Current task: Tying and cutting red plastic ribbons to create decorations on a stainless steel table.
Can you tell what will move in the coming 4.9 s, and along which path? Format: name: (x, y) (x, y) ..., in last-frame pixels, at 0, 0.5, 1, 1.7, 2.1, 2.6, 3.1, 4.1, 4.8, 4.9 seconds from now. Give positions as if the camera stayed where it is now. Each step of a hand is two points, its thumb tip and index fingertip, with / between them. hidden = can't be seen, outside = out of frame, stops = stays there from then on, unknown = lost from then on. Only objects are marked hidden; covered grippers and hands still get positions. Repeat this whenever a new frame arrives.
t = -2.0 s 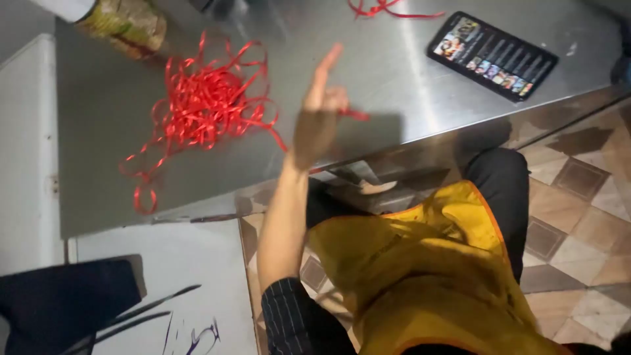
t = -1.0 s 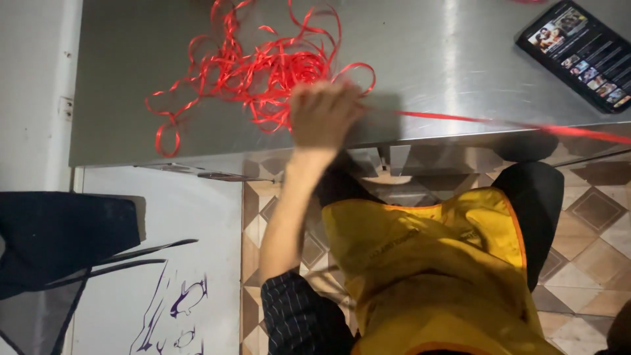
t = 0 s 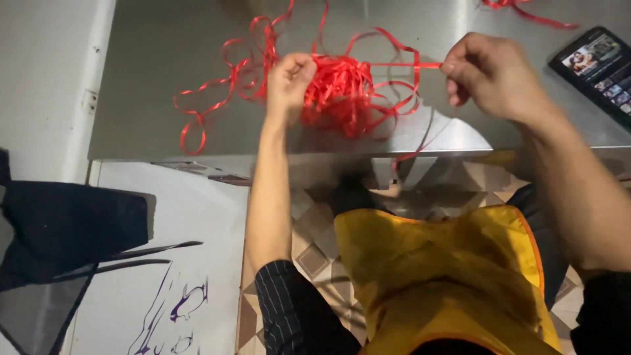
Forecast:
tangled bundle of red ribbon: (335, 91) (363, 64) (382, 25) (395, 4) (387, 16) (400, 20) (418, 8) (407, 26) (420, 25) (425, 34)
left hand: (315, 67)/(316, 65) (320, 52)/(322, 37) (392, 8)/outside outside outside (364, 7)/outside (387, 6)/outside (395, 8)/(401, 4) (403, 9)/outside (424, 22)/outside
right hand: (445, 65)/(447, 72) (456, 59)/(464, 58) (437, 4)/outside outside outside (431, 5)/(428, 13) outside (433, 13)/(434, 9) (451, 13)/(447, 13) (454, 10)/(444, 6)

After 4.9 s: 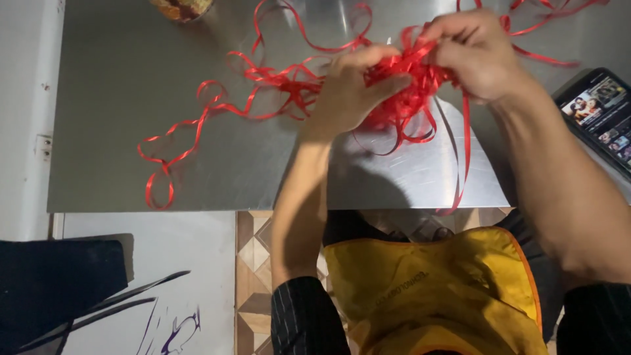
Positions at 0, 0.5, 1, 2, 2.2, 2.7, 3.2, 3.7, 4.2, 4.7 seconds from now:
tangled bundle of red ribbon: (404, 81) (331, 52) (357, 69) (370, 68) (350, 68) (329, 58) (368, 66) (380, 59) (367, 62) (379, 74)
left hand: (403, 76)/(396, 46) (285, 18)/(297, 6) (306, 26)/(327, 37) (363, 53)/(362, 38) (334, 46)/(337, 34) (311, 43)/(306, 22) (360, 64)/(363, 51) (358, 53)/(359, 44) (348, 39)/(345, 29) (374, 51)/(368, 48)
right hand: (435, 52)/(425, 49) (442, 19)/(453, 16) (393, 72)/(403, 43) (459, 8)/(466, 24) (471, 6)/(475, 18) (454, 17)/(462, 10) (384, 70)/(390, 54) (430, 37)/(435, 44) (443, 17)/(462, 43) (416, 53)/(403, 54)

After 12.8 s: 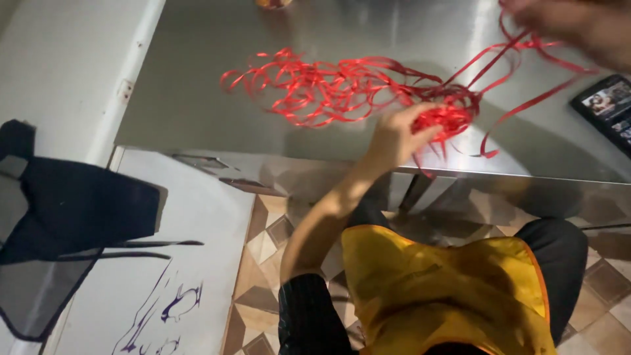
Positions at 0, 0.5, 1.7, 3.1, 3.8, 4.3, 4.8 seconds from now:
tangled bundle of red ribbon: (442, 116) (416, 96) (436, 66) (444, 58) (435, 51) (385, 61) (393, 80)
left hand: (441, 138)/(436, 103) (397, 84)/(399, 79) (430, 60)/(429, 46) (442, 63)/(444, 46) (393, 44)/(395, 36) (306, 42)/(302, 36) (352, 37)/(354, 28)
right hand: (538, 71)/(520, 74) (492, 92)/(505, 69) (465, 47)/(484, 41) (466, 53)/(470, 45) (534, 34)/(528, 33) (557, 8)/(538, 20) (442, 95)/(454, 83)

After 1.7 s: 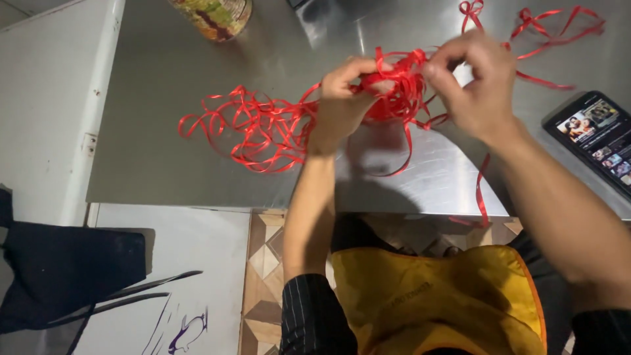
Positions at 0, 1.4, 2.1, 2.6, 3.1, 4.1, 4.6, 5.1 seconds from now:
tangled bundle of red ribbon: (394, 91) (401, 85) (395, 67) (343, 81) (358, 95) (354, 94) (351, 94) (380, 90)
left hand: (388, 83)/(385, 67) (401, 88)/(399, 71) (350, 59)/(353, 47) (258, 64)/(255, 55) (308, 51)/(309, 40) (267, 52)/(274, 51) (261, 73)/(246, 51) (404, 113)/(402, 59)
right hand: (424, 69)/(443, 61) (424, 79)/(425, 72) (502, 44)/(495, 45) (527, 11)/(507, 26) (411, 110)/(424, 94) (411, 99)/(414, 94) (450, 54)/(459, 57) (463, 59)/(459, 71)

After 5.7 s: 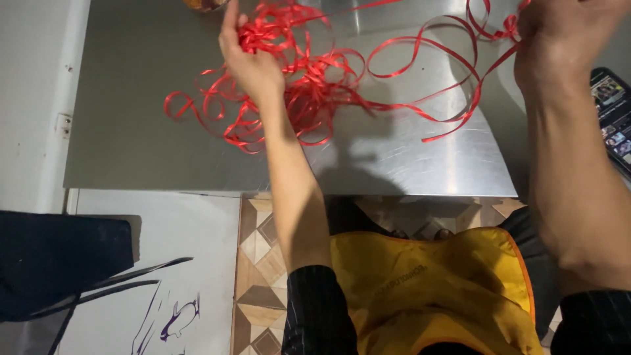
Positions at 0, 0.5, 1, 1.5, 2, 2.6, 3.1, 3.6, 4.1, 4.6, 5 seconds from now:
tangled bundle of red ribbon: (291, 59) (361, 69) (368, 68) (388, 80) (401, 78) (401, 79) (396, 76) (338, 71) (311, 86) (311, 92) (325, 100)
left hand: (255, 47)/(232, 2) (351, 70)/(362, 23) (363, 58)/(365, 27) (389, 64)/(399, 34) (401, 67)/(397, 48) (384, 55)/(388, 52) (302, 29)/(307, 23) (180, 72)/(183, 69) (130, 55)/(116, 43) (467, 123)/(455, 47) (329, 87)/(334, 76)
right hand: outside/(544, 12) (426, 50)/(438, 38) (461, 25)/(461, 30) (416, 68)/(424, 58) (421, 60)/(424, 70) (431, 57)/(445, 37) (438, 36)/(445, 36) unknown

